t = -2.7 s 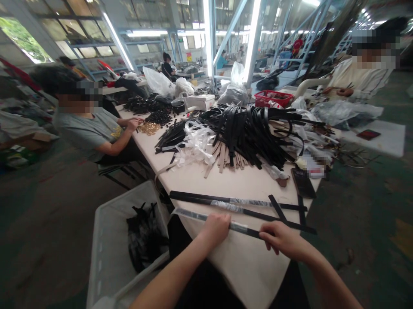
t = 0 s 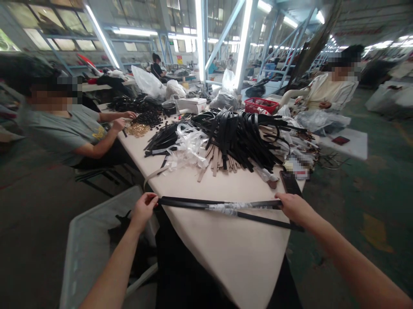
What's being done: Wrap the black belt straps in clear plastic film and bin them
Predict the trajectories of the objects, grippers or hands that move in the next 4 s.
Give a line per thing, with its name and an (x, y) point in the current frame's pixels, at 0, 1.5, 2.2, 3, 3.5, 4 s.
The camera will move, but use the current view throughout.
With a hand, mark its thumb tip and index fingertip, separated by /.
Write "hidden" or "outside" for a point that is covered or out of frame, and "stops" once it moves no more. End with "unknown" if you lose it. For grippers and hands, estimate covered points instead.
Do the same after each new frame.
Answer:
black belt strap in clear film: (221, 204) (233, 205) stops
black belt strap: hidden (267, 214) (269, 248) (274, 255) (268, 251) (285, 251)
clear plastic film sleeve: hidden (203, 158) (211, 208) (209, 207) (207, 203) (201, 204)
left hand: (158, 199)/(154, 197) (218, 172)/(219, 174) (206, 206)/(207, 204) (169, 181)/(172, 177) (179, 186)/(178, 187) (244, 219)/(244, 225)
right hand: (281, 208)/(276, 202) (274, 194)/(267, 194) (253, 220)/(253, 234) (262, 224)/(262, 231) (256, 224)/(255, 228) (255, 228)/(252, 236)

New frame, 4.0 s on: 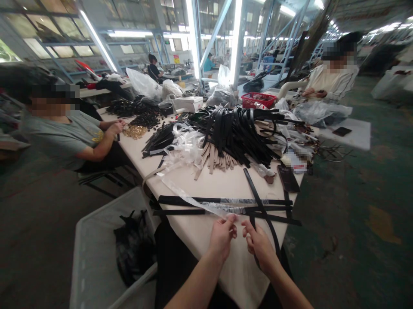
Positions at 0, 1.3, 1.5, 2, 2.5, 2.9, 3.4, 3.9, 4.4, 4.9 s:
black belt strap: (276, 245) (280, 251) (279, 250) (273, 252) (256, 237) (245, 225) (248, 216) (236, 216) (226, 213) (228, 212)
clear plastic film sleeve: (194, 201) (193, 200) (193, 198) (192, 194) (198, 195) (194, 199) (190, 203) (197, 206) (196, 209) (202, 207)
left hand: (235, 214)/(237, 220) (231, 212)/(231, 220) (234, 215)/(234, 221) (227, 215)/(229, 223) (226, 217)/(227, 226) (232, 225)/(231, 236) (226, 208)/(223, 211) (235, 216)/(233, 217) (229, 215)/(234, 209) (228, 213)/(233, 207)
right hand: (247, 223)/(245, 230) (238, 227)/(234, 235) (239, 228)/(236, 239) (236, 237)/(240, 249) (240, 233)/(241, 244) (240, 224)/(245, 236) (247, 221)/(253, 230) (245, 226)/(248, 234) (242, 220)/(245, 229) (247, 217)/(251, 225)

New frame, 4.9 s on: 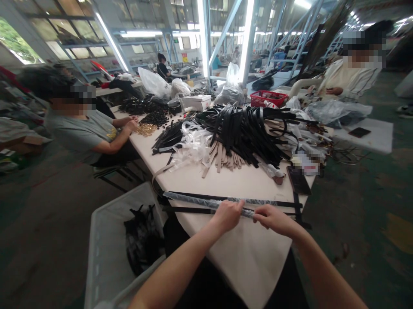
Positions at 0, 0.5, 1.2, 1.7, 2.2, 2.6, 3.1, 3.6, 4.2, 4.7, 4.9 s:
black belt strap: (236, 210) (238, 201) (228, 190) (234, 192) (235, 192) (217, 185) (228, 197) (235, 201) (236, 200) hidden hidden
bunch of film-wrapped black straps: (219, 212) (219, 212) (219, 212) (219, 212) (219, 212) (219, 212) (219, 212) (219, 212) (238, 197) (226, 196) (230, 198)
clear plastic film sleeve: (210, 203) (229, 201) (223, 189) (228, 192) (231, 192) (223, 187) (240, 197) (242, 201) (241, 200) (224, 198) (232, 199)
left hand: (236, 211)/(241, 205) (191, 192)/(189, 186) (175, 183)/(175, 181) (182, 186)/(183, 187) (183, 191)/(183, 188) (160, 179)/(158, 178) (187, 187)/(185, 181) (252, 204)/(254, 204) (221, 210)/(225, 192) (206, 200)/(212, 195) (215, 201)/(220, 197)
right hand: (255, 216)/(259, 224) (273, 208)/(275, 212) (179, 189)/(182, 187) (185, 187)/(185, 185) (189, 192)/(189, 188) (207, 185)/(207, 185) (263, 197)/(259, 193) (277, 203)/(268, 193) (270, 215)/(263, 197) (257, 207)/(249, 197) (259, 203)/(256, 201)

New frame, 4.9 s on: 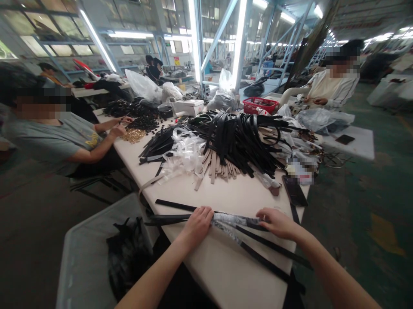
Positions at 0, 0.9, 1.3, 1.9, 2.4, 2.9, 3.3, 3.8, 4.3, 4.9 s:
bunch of film-wrapped black straps: (227, 223) (157, 260) (90, 283) (127, 255) (123, 261) stops
clear plastic film sleeve: (229, 219) (125, 270) outside hidden hidden hidden hidden hidden hidden hidden
black belt strap: hidden hidden hidden hidden (221, 141) (229, 158) (252, 221) (260, 229) (265, 224) (273, 228)
clear plastic film sleeve: hidden hidden hidden hidden (191, 178) (205, 180) (222, 223) (188, 247) (207, 223) (208, 221)
left hand: (210, 221)/(216, 217) (91, 301)/(100, 283) outside (111, 257)/(111, 255) (192, 188)/(192, 184) (210, 195)/(214, 196) (215, 249)/(218, 246) (165, 227)/(154, 232) (177, 184)/(172, 184) (216, 235)/(217, 238)
right hand: (259, 223)/(255, 220) (149, 278)/(143, 254) (59, 248)/(64, 249) (167, 198)/(170, 193) (218, 154)/(222, 152) (231, 194)/(224, 190) (226, 257)/(219, 247) (232, 261)/(234, 265) (227, 242)/(229, 244) (221, 255)/(223, 252)

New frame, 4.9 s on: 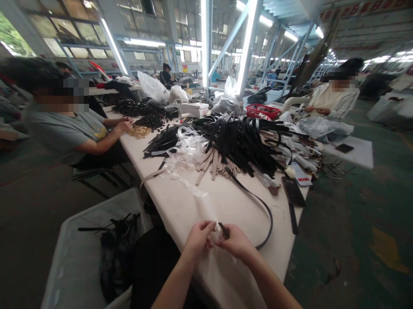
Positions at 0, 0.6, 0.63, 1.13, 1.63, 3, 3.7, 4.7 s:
black belt strap: (270, 219) (274, 224) (274, 224) (281, 231) (283, 235) (280, 241) stops
clear plastic film sleeve: (208, 210) (203, 205) (203, 206) (193, 196) (192, 196) (191, 199) (187, 200) (187, 203)
left hand: (215, 222)/(215, 228) (201, 200)/(199, 204) (200, 200)/(199, 204) (216, 212)/(217, 217) (217, 213)/(216, 218) (215, 214)/(212, 223) (213, 214)/(214, 222) (211, 213)/(213, 221)
right hand: (218, 243)/(221, 240) (222, 231)/(224, 235) (222, 230)/(224, 234) (225, 222)/(223, 228) (219, 219)/(220, 225) (218, 221)/(218, 226) (225, 216)/(220, 221) (221, 219)/(217, 231)

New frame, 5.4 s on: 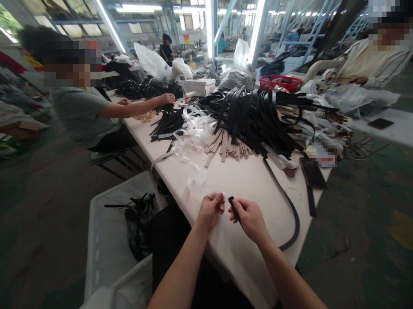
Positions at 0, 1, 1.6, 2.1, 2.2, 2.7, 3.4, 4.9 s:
black belt strap: (297, 226) (296, 224) (297, 225) (302, 228) (300, 232) (291, 238) (260, 233) (258, 223)
clear plastic film sleeve: (196, 183) (195, 182) (198, 180) (198, 181) (198, 182) (200, 184) (196, 179) (211, 195)
left hand: (223, 194)/(223, 202) (221, 193)/(223, 201) (225, 196)/(226, 202) (227, 200)/(229, 210) (229, 204)/(231, 215) (229, 210)/(232, 226) (224, 210)/(226, 226) (253, 238)/(244, 234)
right hand: (234, 200)/(230, 211) (232, 201)/(229, 212) (229, 202)/(227, 202) (239, 215)/(242, 226) (238, 214)/(241, 226) (247, 232)/(251, 240) (252, 227)/(255, 237) (264, 230)/(267, 237)

